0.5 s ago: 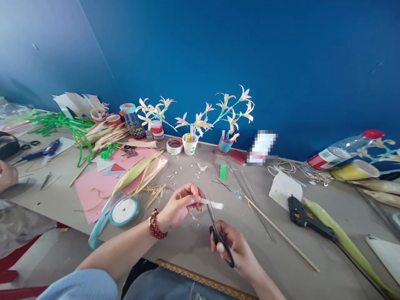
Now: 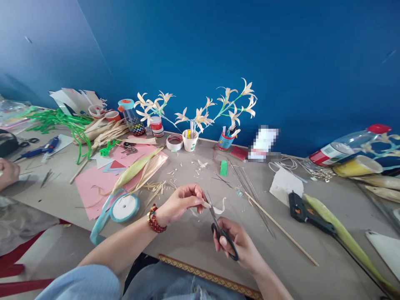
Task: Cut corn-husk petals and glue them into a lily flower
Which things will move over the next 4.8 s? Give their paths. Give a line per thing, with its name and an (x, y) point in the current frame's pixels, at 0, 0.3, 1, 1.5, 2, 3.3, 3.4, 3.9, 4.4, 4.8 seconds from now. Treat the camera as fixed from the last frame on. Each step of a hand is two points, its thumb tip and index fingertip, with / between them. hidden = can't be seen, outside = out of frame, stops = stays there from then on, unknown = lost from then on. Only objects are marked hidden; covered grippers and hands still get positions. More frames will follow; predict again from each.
black-handled scissors: (217, 228) (218, 227) (220, 229) (221, 230) (238, 213) (212, 221) stops
corn-husk petal piece: (206, 204) (206, 204) (205, 203) (204, 202) (208, 202) (204, 195) stops
right hand: (219, 237)/(221, 239) (219, 238)/(222, 240) (220, 240)/(225, 241) (218, 240)/(228, 242) (224, 222)/(225, 218) (209, 227)/(214, 232) (209, 226)/(212, 231) (209, 227)/(210, 233) (208, 227)/(211, 233) (209, 227)/(212, 235)

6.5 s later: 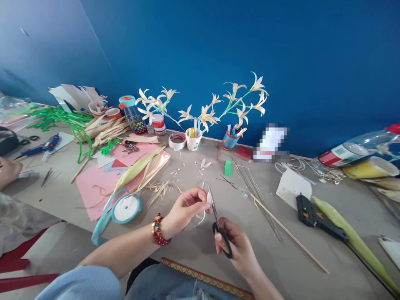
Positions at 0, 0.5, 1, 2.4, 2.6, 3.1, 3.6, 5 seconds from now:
black-handled scissors: (218, 225) (225, 223) (232, 215) (227, 199) stops
corn-husk petal piece: (209, 198) (208, 197) (211, 209) (213, 206) (213, 206) (214, 213) (219, 218) (220, 213)
left hand: (210, 204)/(205, 205) (210, 202)/(205, 203) (214, 212)/(209, 213) (216, 208)/(211, 211) (216, 209)/(212, 211) (217, 213)/(214, 213) (213, 213)/(210, 214) (217, 213)/(214, 215)
right hand: (215, 232)/(221, 239) (218, 229)/(218, 229) (213, 219)/(220, 217) (217, 212)/(220, 218) (218, 215)/(221, 217) (221, 214)/(224, 219) (226, 216)/(229, 220) (221, 212)/(225, 217)

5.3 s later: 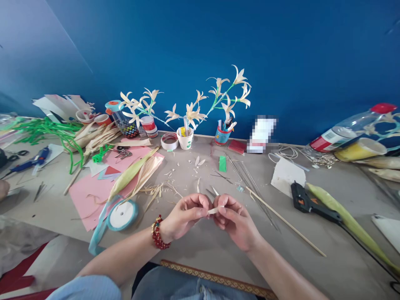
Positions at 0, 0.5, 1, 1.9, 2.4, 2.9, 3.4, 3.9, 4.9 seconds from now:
right hand: (220, 206)/(224, 211) (216, 208)/(219, 212) (219, 205)/(223, 210) (220, 207)/(223, 211) (216, 208)/(220, 213) (225, 202)/(228, 209) (223, 203)/(226, 210) (215, 211)/(218, 214) (215, 213)/(220, 216)

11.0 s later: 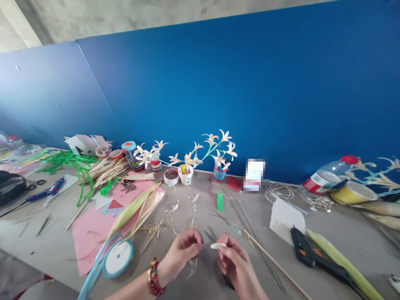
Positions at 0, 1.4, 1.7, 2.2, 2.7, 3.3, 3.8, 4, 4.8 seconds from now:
corn-husk petal piece: (217, 246) (219, 236) (218, 235) (218, 236) (216, 242) (215, 241) (216, 243) (218, 241) (220, 243)
small corn-husk petal: (175, 207) (204, 202) (195, 197) stops
left hand: (203, 245)/(199, 248) (205, 200)/(205, 201) (197, 196)/(200, 199) (214, 234)/(214, 235) (215, 240)/(213, 243) (213, 238)/(209, 241) (212, 238)/(211, 243) (214, 242)/(211, 244) (215, 245)/(211, 245)
right hand: (220, 243)/(223, 253) (223, 236)/(225, 245) (221, 236)/(224, 245) (218, 235)/(221, 242) (215, 241)/(218, 247) (217, 241)/(220, 248) (219, 241)/(222, 247) (221, 241)/(223, 246) (223, 244)/(224, 246)

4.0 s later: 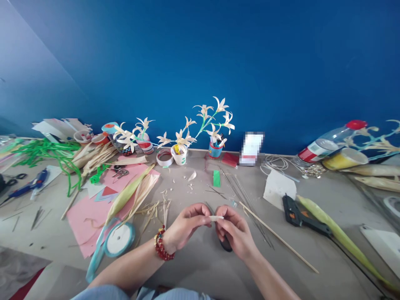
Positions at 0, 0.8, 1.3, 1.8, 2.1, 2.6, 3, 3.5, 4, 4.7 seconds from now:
corn-husk petal piece: (216, 217) (218, 220) (218, 218) (218, 219) (218, 220) (217, 219) (217, 219) (218, 219) (218, 222) (205, 198)
left hand: (211, 220)/(209, 220) (212, 222)/(208, 222) (212, 221)/(208, 220) (211, 220)/(210, 220) (213, 221)/(210, 221) (213, 221)/(209, 221) (214, 221)/(209, 221) (214, 222)/(209, 223) (215, 225)/(210, 225) (200, 199)/(199, 200)

